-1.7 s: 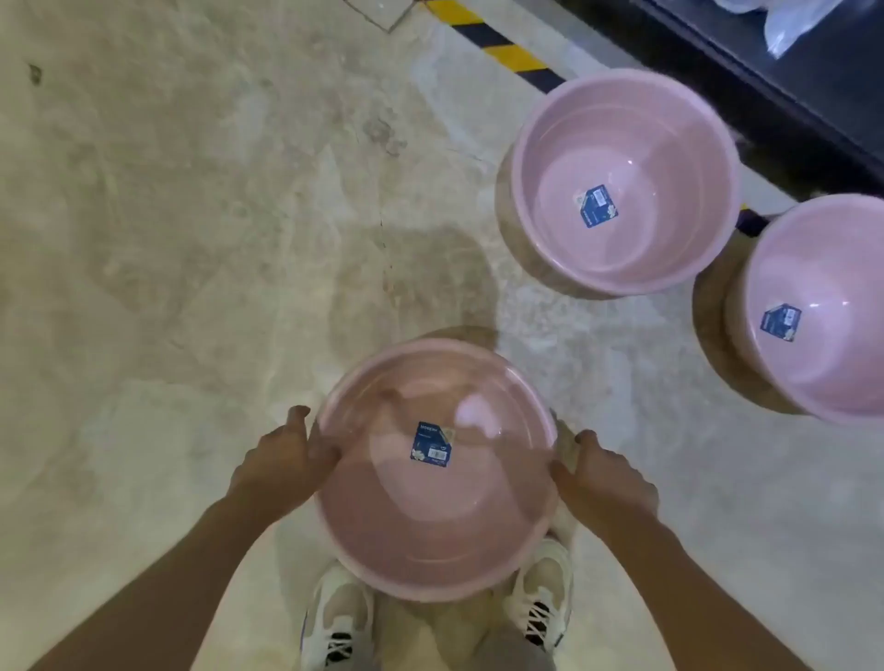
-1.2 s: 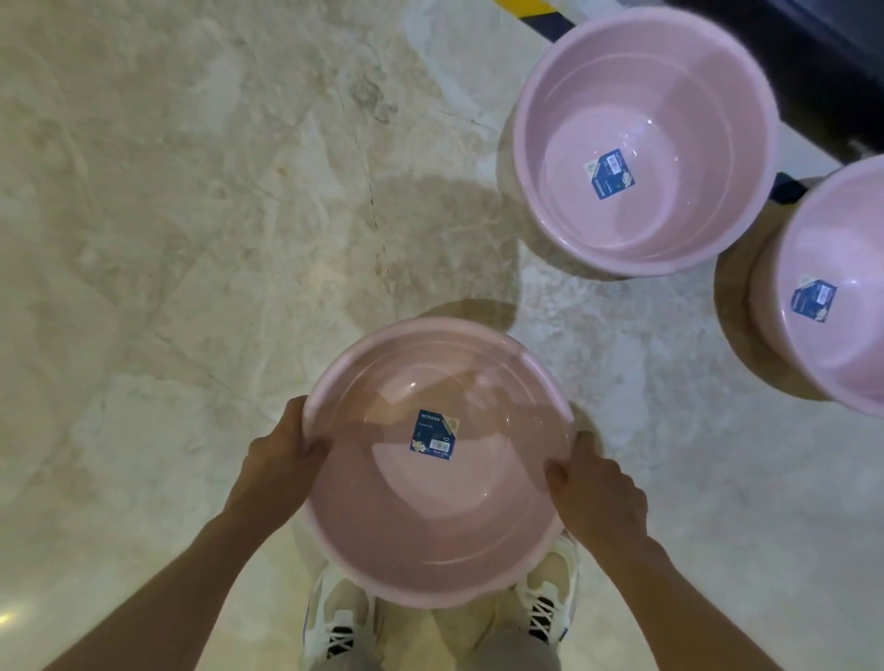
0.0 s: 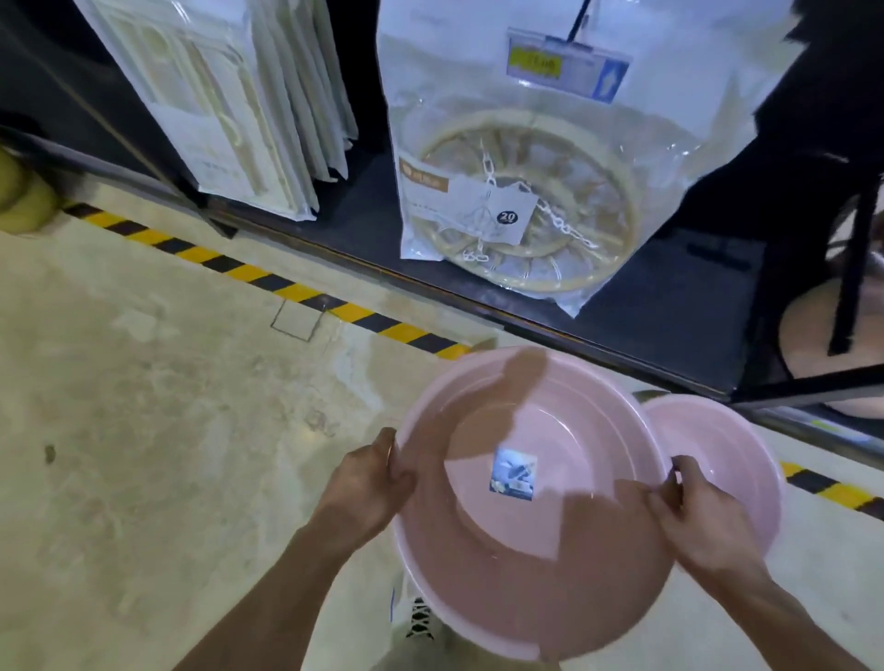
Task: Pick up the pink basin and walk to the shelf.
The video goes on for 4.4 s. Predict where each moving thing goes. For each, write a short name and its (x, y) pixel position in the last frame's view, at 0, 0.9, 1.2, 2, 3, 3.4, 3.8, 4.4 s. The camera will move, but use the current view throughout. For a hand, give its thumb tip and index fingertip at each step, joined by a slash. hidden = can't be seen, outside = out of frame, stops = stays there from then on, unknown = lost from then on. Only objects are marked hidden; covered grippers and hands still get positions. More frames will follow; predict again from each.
pink plastic basin: (532, 501) (498, 435) (495, 435) (607, 446) (760, 531) (708, 507) (705, 501) (705, 485)
left hand: (412, 471)/(400, 457) (427, 421)/(414, 421) (427, 419)/(414, 419) (529, 397)/(504, 397) (690, 454)/(665, 445) (650, 441)/(634, 437) (643, 428)/(628, 421) (651, 431)/(636, 417)
right hand: (649, 487)/(671, 492) (567, 434)/(581, 434) (567, 437)/(585, 435) (714, 476)/(729, 492) (871, 603)/(878, 622) (802, 563)/(801, 574) (801, 557)/(800, 565) (785, 557)/(784, 566)

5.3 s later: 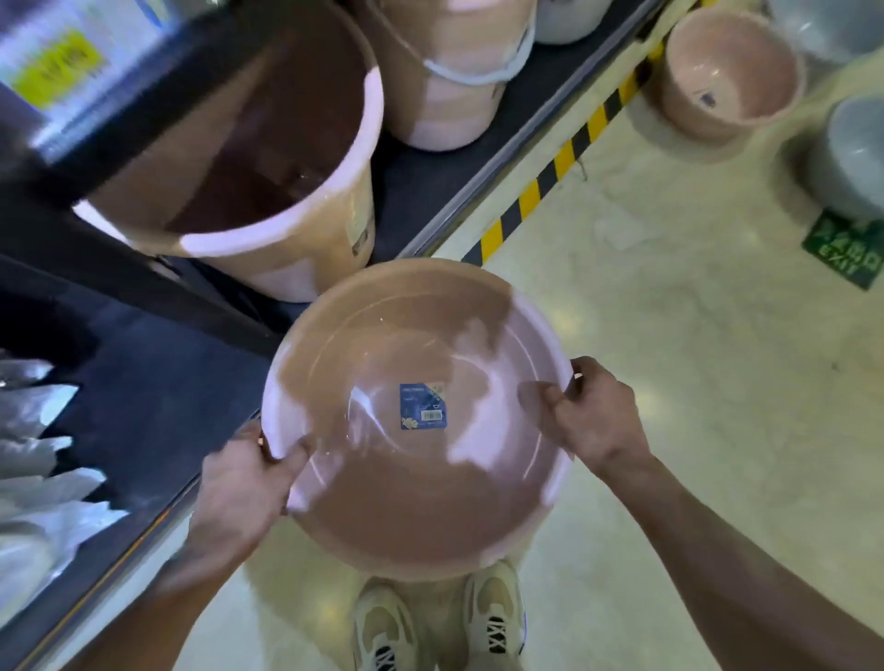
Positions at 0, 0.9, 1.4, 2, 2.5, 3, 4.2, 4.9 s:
pink plastic basin: (417, 418) hidden hidden hidden hidden outside (767, 39) (741, 62)

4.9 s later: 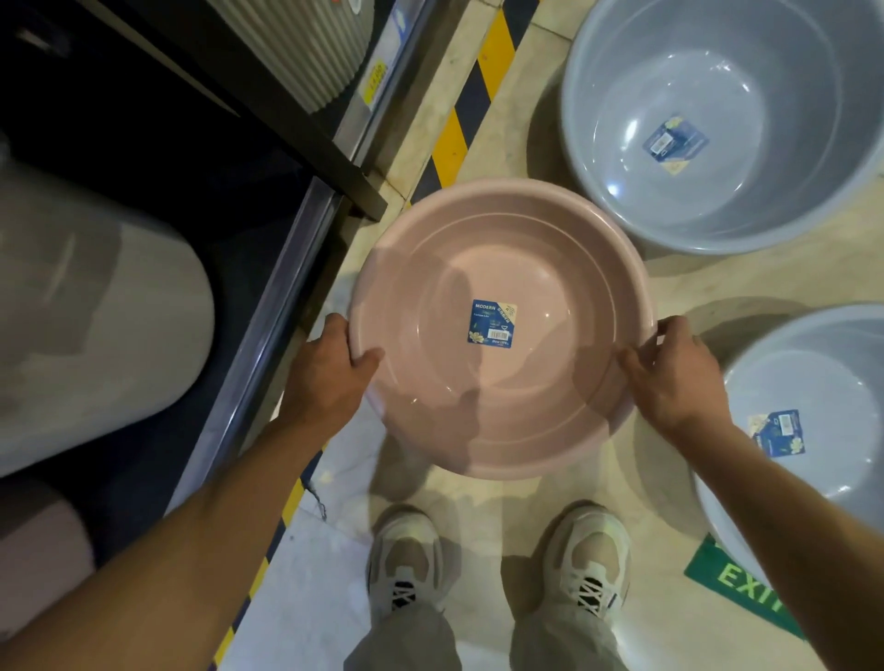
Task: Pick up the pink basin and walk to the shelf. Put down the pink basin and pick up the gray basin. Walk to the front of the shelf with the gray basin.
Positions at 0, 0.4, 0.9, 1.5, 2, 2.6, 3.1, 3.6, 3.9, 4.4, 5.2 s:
gray plastic basin: (808, 443) (808, 443) (808, 443) (833, 445) outside hidden outside outside (737, 10) (729, 54) outside
left hand: (380, 346)/(353, 338) (411, 339)/(387, 324) (836, 427)/(808, 369) (720, 402)/(708, 380) (830, 353)/(809, 316) unknown
right hand: (619, 345)/(649, 340) (684, 347)/(716, 337) outside (865, 571)/outside outside unknown

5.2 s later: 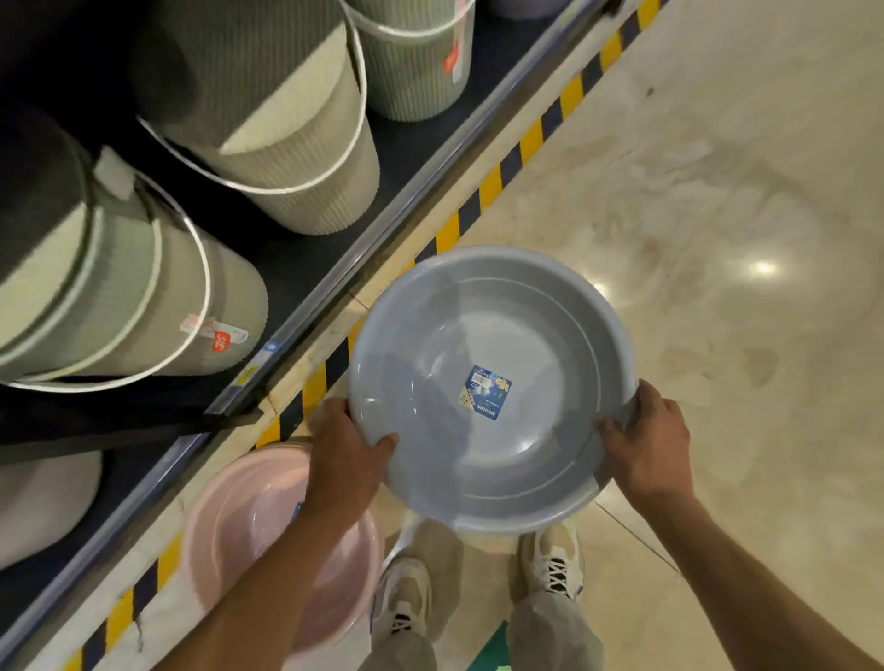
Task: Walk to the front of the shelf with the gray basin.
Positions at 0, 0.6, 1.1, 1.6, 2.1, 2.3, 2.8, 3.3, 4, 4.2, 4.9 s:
gray plastic basin: (493, 389) outside outside outside outside outside outside outside outside outside outside
left hand: (395, 435)/(361, 406) outside outside outside outside outside outside outside outside outside outside
right hand: (605, 416)/(618, 395) outside unknown

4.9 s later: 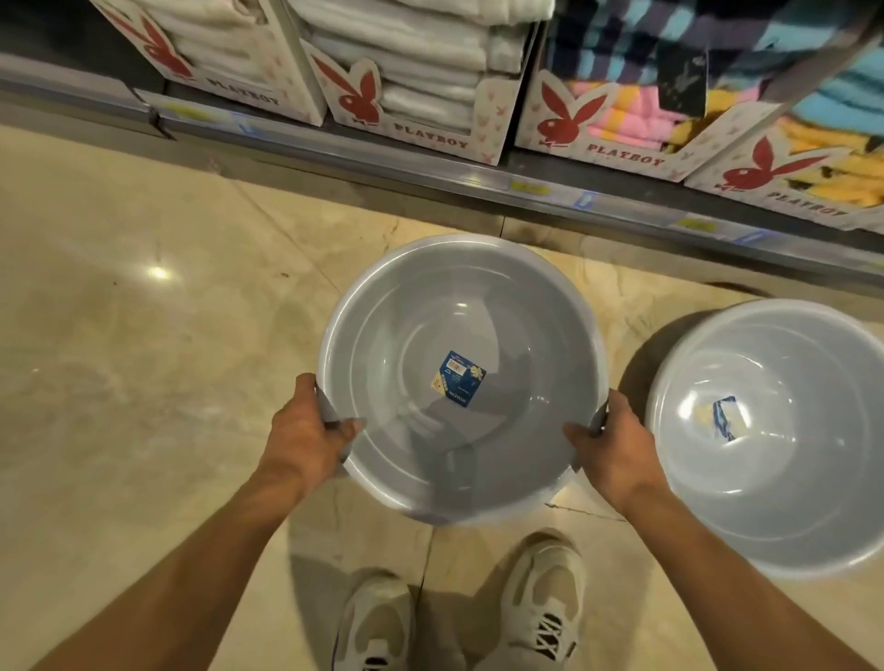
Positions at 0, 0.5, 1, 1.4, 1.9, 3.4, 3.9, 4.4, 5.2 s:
gray plastic basin: (463, 378) (497, 376) outside outside (784, 448) hidden hidden hidden hidden
left hand: (362, 418)/(333, 392) (378, 428)/(340, 395) (784, 464)/(745, 375) (791, 455)/(762, 392) (676, 408)/(680, 356) unknown
right hand: (569, 423)/(584, 404) (634, 429)/(645, 405) outside outside (852, 571)/(863, 555) unknown

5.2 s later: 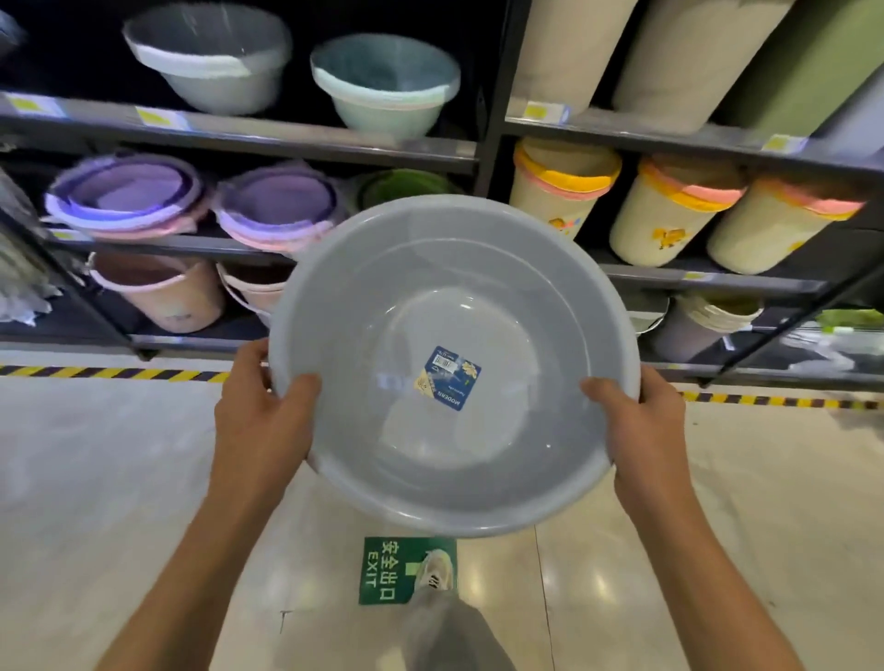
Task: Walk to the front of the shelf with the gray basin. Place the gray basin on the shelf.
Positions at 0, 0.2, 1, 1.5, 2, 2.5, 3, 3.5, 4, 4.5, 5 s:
gray plastic basin: (454, 364) (445, 313) (410, 340) (421, 383) (419, 399) (423, 409) (424, 411) (424, 400) (403, 323) (384, 209) (312, 136)
left hand: (309, 374)/(298, 338) (329, 322)/(319, 300) (355, 351)/(347, 342) (378, 393)/(370, 387) (381, 405)/(373, 401) (385, 418)/(377, 414) (392, 420)/(383, 420) (389, 408)/(386, 409) (360, 330)/(354, 333) (304, 214)/(305, 219) (211, 150)/(215, 163)
right hand: (588, 385)/(589, 367) (551, 332)/(553, 315) (462, 348)/(465, 338) (458, 391)/(464, 390) (456, 412)/(462, 410) (459, 423)/(469, 419) (455, 428)/(456, 423) (458, 415)/(460, 414) (450, 340)/(449, 336) (458, 215)/(454, 217) (401, 130)/(397, 138)

